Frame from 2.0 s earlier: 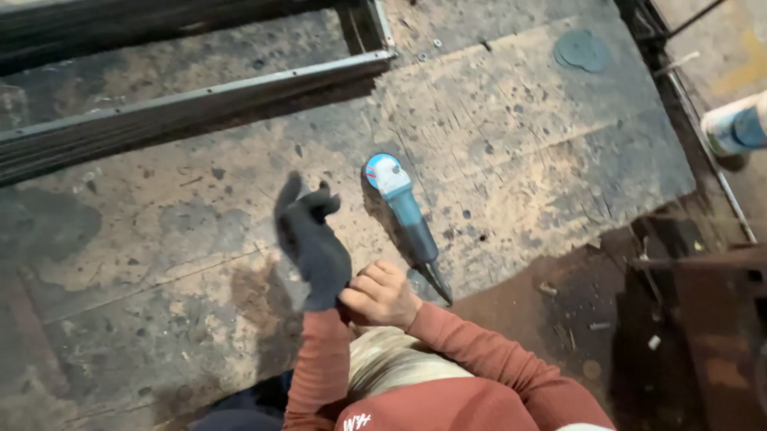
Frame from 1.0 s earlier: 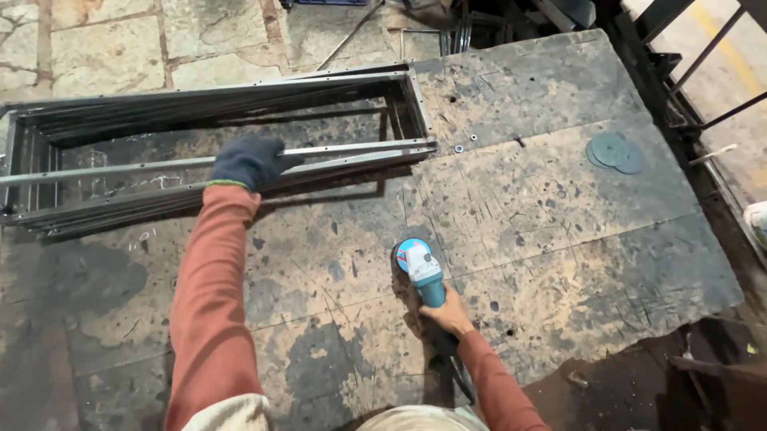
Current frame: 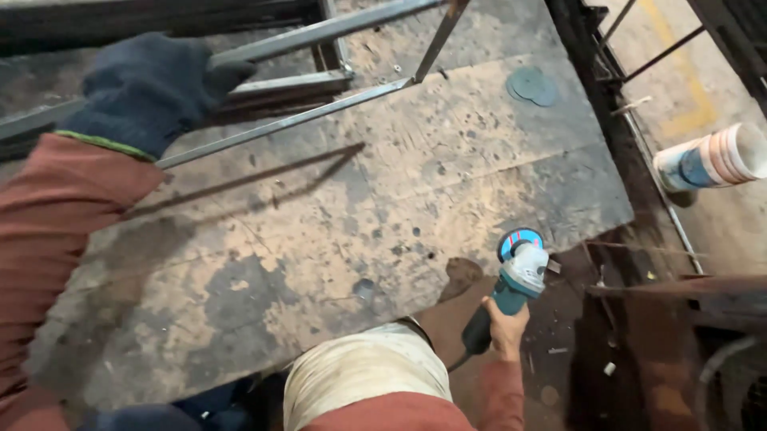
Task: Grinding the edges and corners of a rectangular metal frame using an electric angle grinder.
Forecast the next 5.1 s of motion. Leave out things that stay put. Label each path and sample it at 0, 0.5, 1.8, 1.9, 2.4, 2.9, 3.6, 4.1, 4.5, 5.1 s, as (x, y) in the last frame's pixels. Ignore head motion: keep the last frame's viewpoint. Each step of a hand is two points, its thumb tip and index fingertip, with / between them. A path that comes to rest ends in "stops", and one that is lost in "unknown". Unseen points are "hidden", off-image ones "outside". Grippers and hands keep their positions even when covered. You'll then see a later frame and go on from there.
teal electric angle grinder: (512, 291) (556, 258) (555, 155) (556, 165) (622, 183) stops
rectangular metal frame: (198, 102) (275, 205) (274, 251) (276, 253) (291, 247) (312, 254) (312, 238) (323, 232) (331, 231) (331, 238)
left hand: (249, 75)/(193, 85) (366, 214)/(331, 207) (288, 301)/(271, 302) (284, 296)/(266, 295) (176, 305)/(160, 331) (196, 340)/(178, 356) (196, 307)/(173, 322) (213, 317)/(222, 342) (216, 292)/(204, 313) (407, 270)/(397, 245)
right hand: (488, 297)/(502, 291) (530, 269)/(550, 259) (550, 182)/(573, 177) (548, 191)/(569, 188) (533, 230)/(545, 229) (516, 229)/(520, 222) (510, 216)/(517, 214) (514, 208)/(519, 205) (516, 212)/(522, 209) (593, 207)/(632, 192)

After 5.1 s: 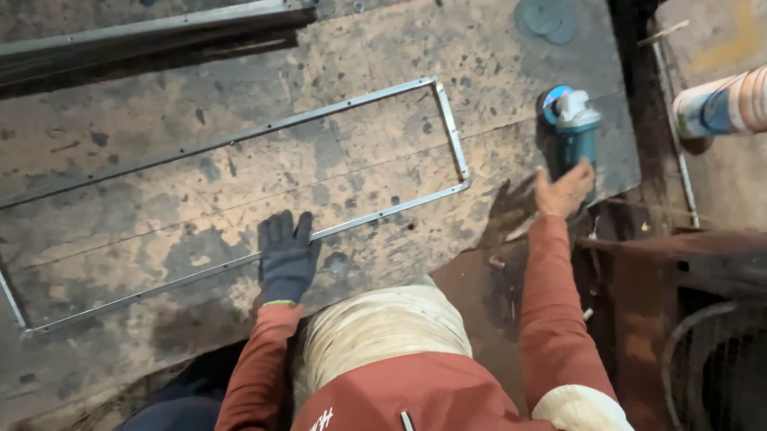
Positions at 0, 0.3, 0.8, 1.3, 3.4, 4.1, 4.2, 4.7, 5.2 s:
teal electric angle grinder: (576, 141) (582, 152) (631, 158) (636, 173) hidden (587, 174) (581, 177) (585, 182) (589, 191)
left hand: (318, 241)/(306, 213) (337, 245)/(308, 219) (410, 247)/(394, 223) (457, 238)/(446, 217) (399, 240)/(386, 223) (551, 240)/(540, 218) (550, 247)/(535, 223) (556, 249)/(543, 222) (547, 258)/(550, 237)
right hand: (539, 171)/(582, 157) (558, 172)/(584, 163) (587, 174)/(601, 160) (596, 184)/(603, 164) unknown

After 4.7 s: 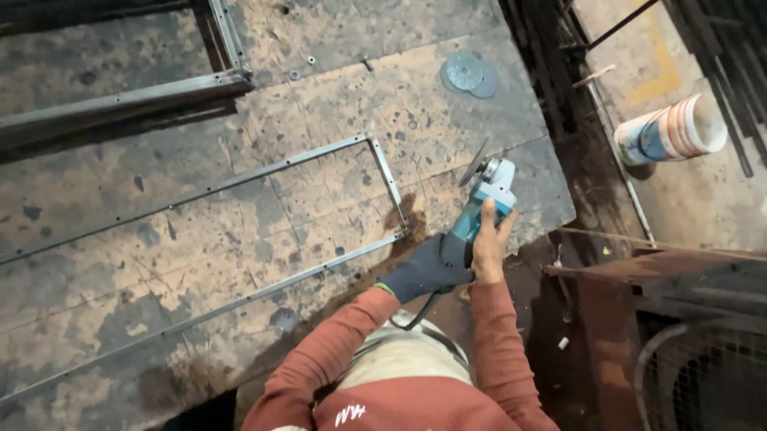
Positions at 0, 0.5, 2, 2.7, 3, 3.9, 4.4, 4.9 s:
teal electric angle grinder: (482, 211) (482, 220) (419, 172) (412, 170) (412, 165) (415, 161) (419, 164) (427, 165)
left hand: (472, 275)/(461, 249) (464, 284)/(467, 263) (431, 176)/(434, 173) (424, 171)/(425, 167) (422, 169)/(423, 167) (419, 166)/(426, 165) (427, 164)/(435, 163) (436, 166)/(441, 163)
right hand: (491, 206)/(504, 200) (465, 237)/(464, 217) (410, 188)/(417, 162) (411, 186)/(413, 159) (410, 184)/(413, 160) (412, 178)/(411, 162) (418, 182)/(416, 167) (424, 182)/(423, 165)

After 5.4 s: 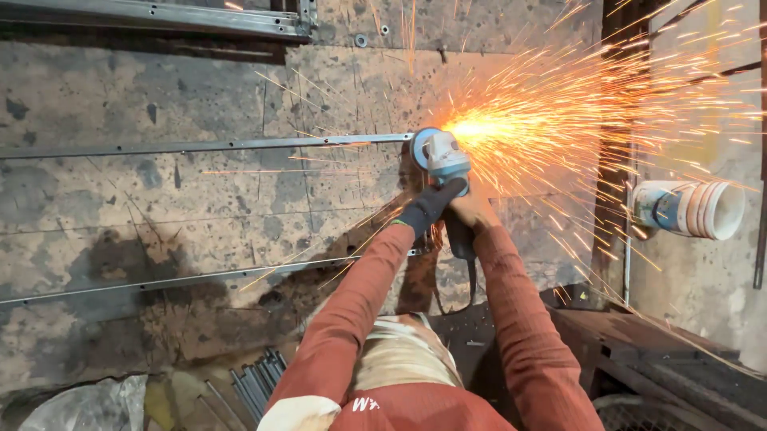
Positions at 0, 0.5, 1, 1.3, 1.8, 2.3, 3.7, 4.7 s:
teal electric angle grinder: (449, 176) (450, 175) (452, 176) (445, 173) (450, 179) (448, 169) (455, 204) (467, 300)
left hand: (461, 182)/(462, 184) (461, 175)/(464, 182) (461, 178)/(466, 175) (456, 175)/(461, 175) (461, 182)/(465, 188) (457, 174)/(461, 186) (463, 204)/(467, 208) (471, 312)/(473, 306)
right hand: (440, 192)/(445, 174) (444, 191)/(445, 171) (444, 196)/(449, 171) (441, 191)/(448, 166) (442, 197)/(454, 164) (441, 195)/(449, 160) (449, 217)/(454, 196) (452, 318)/(466, 296)

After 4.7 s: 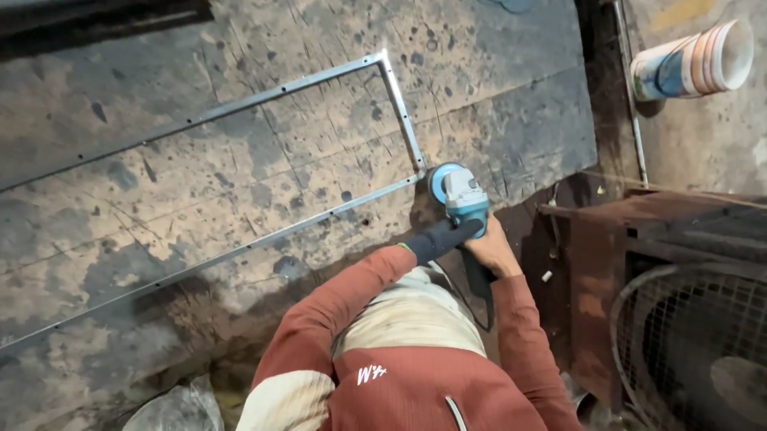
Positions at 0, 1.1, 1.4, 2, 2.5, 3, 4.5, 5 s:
teal electric angle grinder: (467, 213) (458, 241) (461, 241) (459, 236) (467, 228) (463, 225) (450, 208) (452, 210)
left hand: (475, 225)/(478, 220) (465, 252)/(469, 244) (470, 256)/(472, 248) (470, 253)/(470, 249) (475, 239)/(478, 234) (471, 231)/(470, 232) (459, 218)/(461, 207) (461, 215)/(464, 204)
right hand: (454, 233)/(464, 209) (449, 259)/(462, 226) (452, 262)/(462, 235) (454, 261)/(461, 234) (457, 247)/(466, 225) (455, 241)/(464, 215) (446, 235)/(447, 212) (451, 236)/(453, 215)

